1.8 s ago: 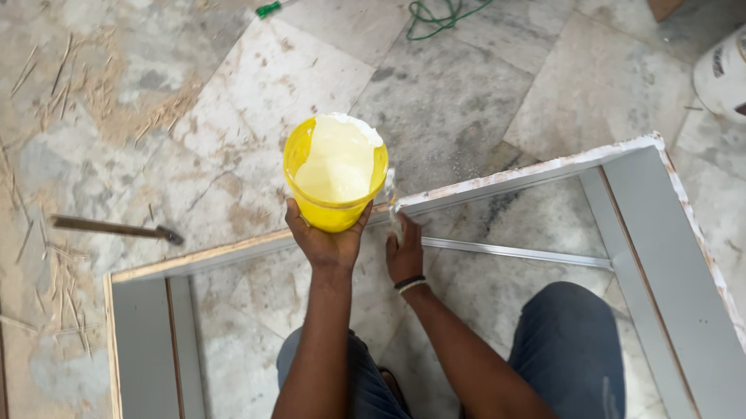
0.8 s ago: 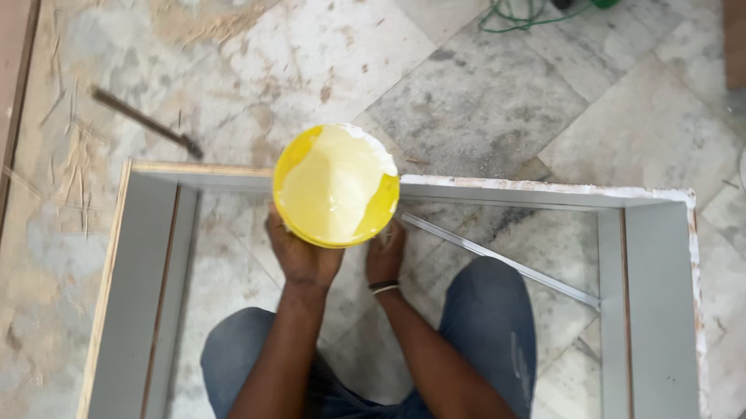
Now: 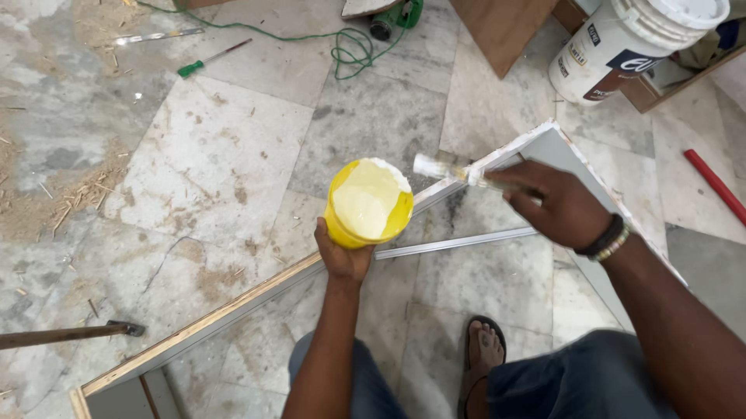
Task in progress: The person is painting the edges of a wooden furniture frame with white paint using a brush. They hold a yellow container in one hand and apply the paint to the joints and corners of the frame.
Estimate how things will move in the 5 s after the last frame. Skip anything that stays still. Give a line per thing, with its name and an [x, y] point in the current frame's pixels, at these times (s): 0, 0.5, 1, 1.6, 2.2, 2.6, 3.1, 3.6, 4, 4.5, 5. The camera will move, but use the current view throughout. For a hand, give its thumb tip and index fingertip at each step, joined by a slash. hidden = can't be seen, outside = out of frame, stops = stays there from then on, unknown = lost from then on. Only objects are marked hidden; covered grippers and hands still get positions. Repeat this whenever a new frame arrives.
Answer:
yellow paint container: [367, 204] [383, 210] [378, 218] [346, 187] [450, 183] [445, 188] [335, 192] [278, 174] [287, 173] [285, 174] [275, 175]
small paint brush: [472, 176] [454, 206] [407, 214] [412, 189] [512, 206] [490, 212] [404, 211] [378, 260] [360, 255] [338, 247] [358, 230]
left hand: [317, 216]/[348, 190] [332, 203]/[357, 184] [339, 199]/[357, 181] [296, 190]/[322, 170] [397, 177]/[426, 168] [392, 181]/[415, 167] [279, 208]/[312, 184] [237, 201]/[266, 176] [243, 197]/[272, 175] [239, 198]/[269, 176] [231, 200]/[260, 176]
right hand: [508, 194]/[491, 170] [485, 221]/[466, 205] [419, 225]/[407, 211] [433, 206]/[425, 186] [528, 224]/[515, 219] [503, 234]/[497, 216] [417, 235]/[403, 225] [387, 265]/[380, 256] [363, 262]/[361, 252] [342, 269]/[346, 249] [358, 253]/[361, 239]

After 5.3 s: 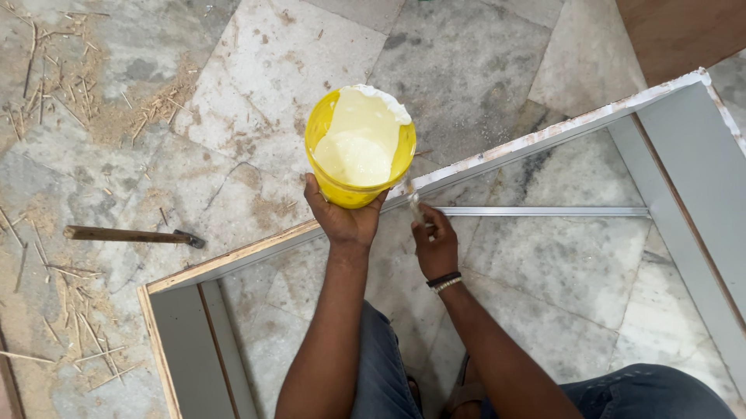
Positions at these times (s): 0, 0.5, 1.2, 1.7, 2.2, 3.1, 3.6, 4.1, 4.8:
yellow paint container: [359, 145] [399, 137] [314, 172] [248, 210] [210, 253] [211, 245] [186, 272] [181, 258] [184, 240]
small paint brush: [416, 209] [467, 201] [375, 243] [354, 191] [367, 204] [352, 216] [344, 222] [356, 188] [346, 204]
left hand: [305, 175]/[338, 142] [339, 168]/[376, 138] [250, 220]/[280, 171] [205, 272]/[224, 214] [169, 321]/[195, 258] [122, 350]/[169, 262] [119, 374]/[163, 289] [96, 367]/[148, 267] [115, 338]/[150, 251]
right hand: [419, 223]/[424, 207] [459, 233]/[465, 218] [375, 257]/[382, 237] [352, 221]/[360, 201] [359, 229]/[370, 215] [342, 258]/[350, 242] [341, 233]/[347, 215] [351, 215]/[359, 199] [339, 224]/[348, 211]

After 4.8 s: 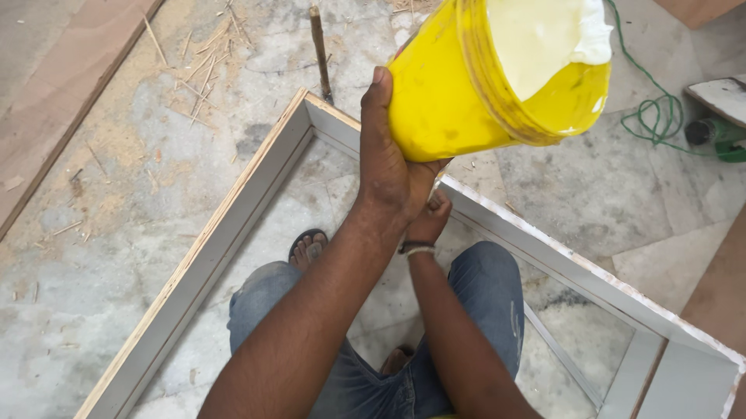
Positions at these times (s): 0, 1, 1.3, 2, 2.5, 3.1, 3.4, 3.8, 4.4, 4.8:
yellow paint container: [495, 74] [433, 64] [441, 59] [414, 64] [353, 65] [333, 53] [299, 43] [247, 15] [147, 48] [211, 138]
small paint brush: [436, 186] [412, 172] [411, 171] [409, 169] [407, 167] [384, 160] [389, 148] [366, 130] [380, 123] [403, 109]
left hand: [376, 75]/[424, 54] [304, 84]/[364, 63] [306, 80]/[362, 50] [284, 92]/[346, 57] [219, 104]/[294, 64] [193, 103]/[268, 60] [169, 97]/[243, 55] [178, 53]/[229, 21] [38, 93]/[85, 34] [70, 151]/[127, 83]
right hand: [416, 193]/[429, 192] [401, 171]/[416, 169] [368, 179]/[380, 173] [352, 156]/[364, 146] [388, 184]/[405, 176] [380, 171]/[388, 156] [397, 170]/[398, 153] [370, 153]/[378, 137] [378, 126]/[378, 109] [467, 120]/[451, 87]

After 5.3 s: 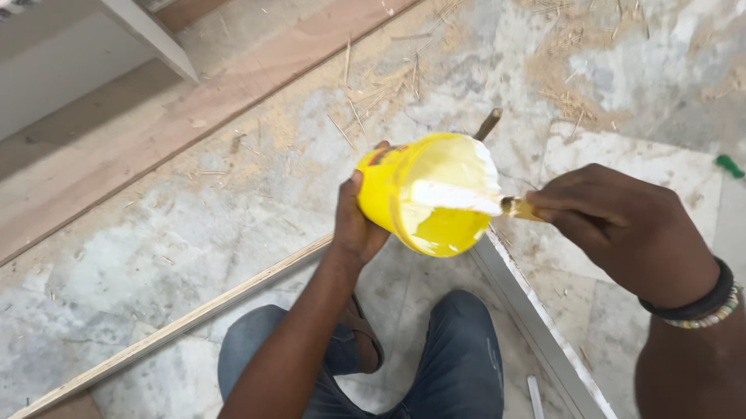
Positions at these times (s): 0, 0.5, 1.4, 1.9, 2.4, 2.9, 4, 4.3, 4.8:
yellow paint container: [429, 193] [482, 221] [464, 198] [475, 202] [474, 199] [483, 196] [480, 243] [418, 254] [458, 280]
small paint brush: [501, 206] [543, 263] [543, 273] [536, 260] [530, 255] [485, 252] [448, 259] [457, 251] [444, 291]
left hand: [359, 173]/[389, 147] [417, 208]/[448, 185] [376, 220]/[426, 189] [396, 211]/[433, 192] [397, 210]/[428, 185] [396, 214]/[435, 184] [369, 258]/[427, 219] [313, 282]/[376, 234] [343, 288]/[403, 250]
right hand: [543, 225]/[534, 198] [568, 303]/[562, 280] [560, 286]/[552, 278] [546, 266]/[541, 257] [525, 257]/[520, 248] [484, 267]/[487, 250] [449, 269]/[444, 265] [458, 257]/[454, 255] [460, 267]/[456, 263]

